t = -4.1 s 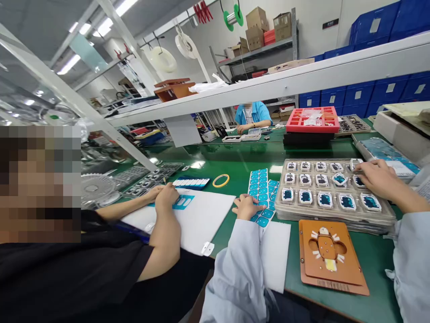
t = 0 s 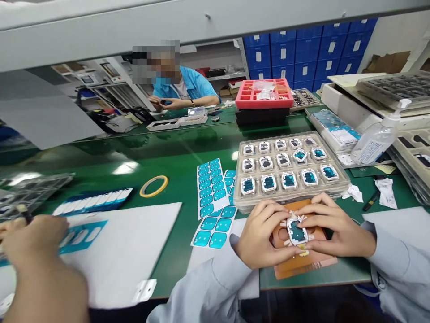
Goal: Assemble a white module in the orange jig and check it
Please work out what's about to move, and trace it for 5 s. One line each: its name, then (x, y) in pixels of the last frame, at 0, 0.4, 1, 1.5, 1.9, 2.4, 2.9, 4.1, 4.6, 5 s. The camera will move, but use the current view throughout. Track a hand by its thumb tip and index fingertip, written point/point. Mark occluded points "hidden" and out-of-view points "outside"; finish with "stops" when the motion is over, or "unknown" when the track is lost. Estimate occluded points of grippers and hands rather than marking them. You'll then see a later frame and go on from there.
white module frame: (297, 231) (298, 231) (306, 216) (307, 217) (304, 223) (296, 230) (297, 230) (297, 230) (296, 230) (301, 235)
left hand: (306, 255)/(296, 219) (304, 255)/(298, 221) (300, 252)/(302, 224) (299, 253)/(299, 242) (301, 254)/(299, 219) (301, 253)/(296, 217) (302, 251)/(296, 218) (301, 250)/(295, 218) (301, 251)/(296, 223) (300, 267)/(303, 216)
right hand: (305, 247)/(300, 231) (306, 244)/(300, 231) (310, 225)/(302, 212) (314, 230)/(306, 217) (312, 235)/(307, 225) (305, 244)/(302, 239) (305, 244)/(302, 236) (305, 241)/(302, 238) (304, 241)/(305, 240) (305, 241)/(302, 219)

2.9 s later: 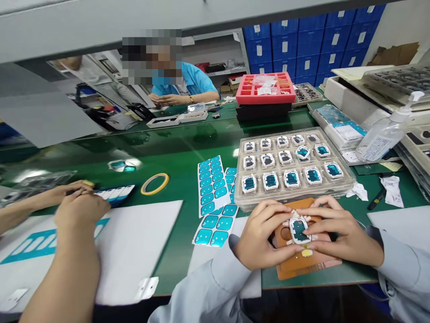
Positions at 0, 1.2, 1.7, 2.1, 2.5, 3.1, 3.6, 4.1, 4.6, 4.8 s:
white module frame: (300, 230) (300, 230) (299, 230) (304, 236) (321, 217) (326, 166) (330, 134) (322, 176) (278, 191) (278, 196)
teal adhesive film piece: (300, 230) (300, 230) (299, 230) (302, 237) (319, 218) (326, 164) (330, 132) (322, 176) (280, 190) (280, 195)
left hand: (305, 252)/(299, 218) (304, 251)/(298, 218) (304, 251)/(299, 222) (303, 269)/(307, 216) (297, 253)/(309, 227) (208, 179)/(211, 175) (229, 187)/(220, 183) (330, 219)/(299, 154) (272, 206)/(271, 173) (270, 214)/(269, 180)
right hand: (308, 244)/(305, 236) (308, 242)/(305, 238) (306, 241)/(307, 240) (308, 242)/(306, 219) (325, 231)/(322, 204) (342, 162)/(315, 168) (343, 127)/(319, 134) (341, 189)/(308, 163) (290, 188)/(282, 182) (287, 187)/(283, 188)

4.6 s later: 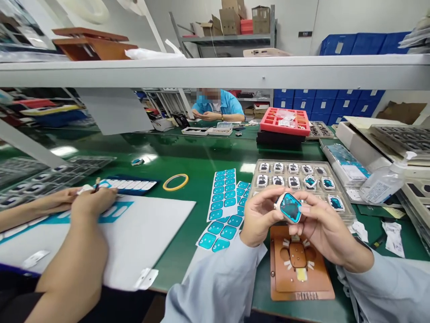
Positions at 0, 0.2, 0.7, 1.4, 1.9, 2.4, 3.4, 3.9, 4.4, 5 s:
white module frame: (290, 207) (290, 210) (297, 218) (298, 221) (298, 223) (296, 225) (296, 232) (295, 235) (289, 226) (293, 228)
teal adhesive film piece: (291, 207) (291, 210) (299, 218) (300, 221) (300, 223) (297, 225) (297, 232) (297, 235) (291, 225) (294, 228)
left hand: (284, 217)/(286, 192) (283, 222)/(285, 197) (292, 234)/(294, 204) (291, 237)/(296, 206) (289, 237)/(296, 207) (288, 234)/(295, 208) (285, 236)/(294, 212) (283, 237)/(295, 216) (276, 225)/(292, 207) (281, 231)/(293, 209)
right hand: (299, 207)/(292, 202) (297, 206)/(293, 207) (298, 206)/(304, 214) (297, 206)/(306, 214) (294, 208)/(306, 215) (293, 209)/(306, 217) (292, 214)/(307, 221) (291, 218)/(307, 222) (292, 220)/(300, 217) (291, 211)/(301, 217)

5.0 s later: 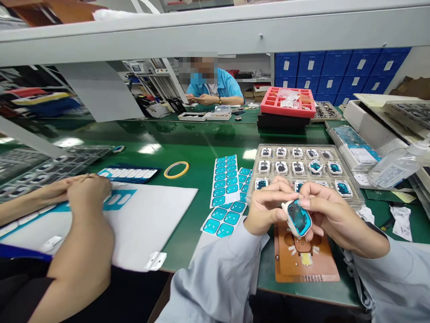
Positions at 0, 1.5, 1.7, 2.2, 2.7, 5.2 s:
white module frame: (298, 218) (300, 225) (300, 226) (296, 220) (297, 221) (281, 189)
teal adhesive film piece: (299, 217) (301, 225) (301, 226) (298, 220) (298, 221) (281, 193)
left hand: (284, 221)/(297, 197) (286, 222)/(304, 205) (286, 223)/(306, 205) (285, 214)/(304, 203) (287, 213)/(307, 206) unknown
right hand: (295, 200)/(306, 205) (298, 207)/(314, 207) (298, 208)/(314, 207) (299, 208)/(310, 205) (300, 209)/(311, 206) (282, 198)/(285, 191)

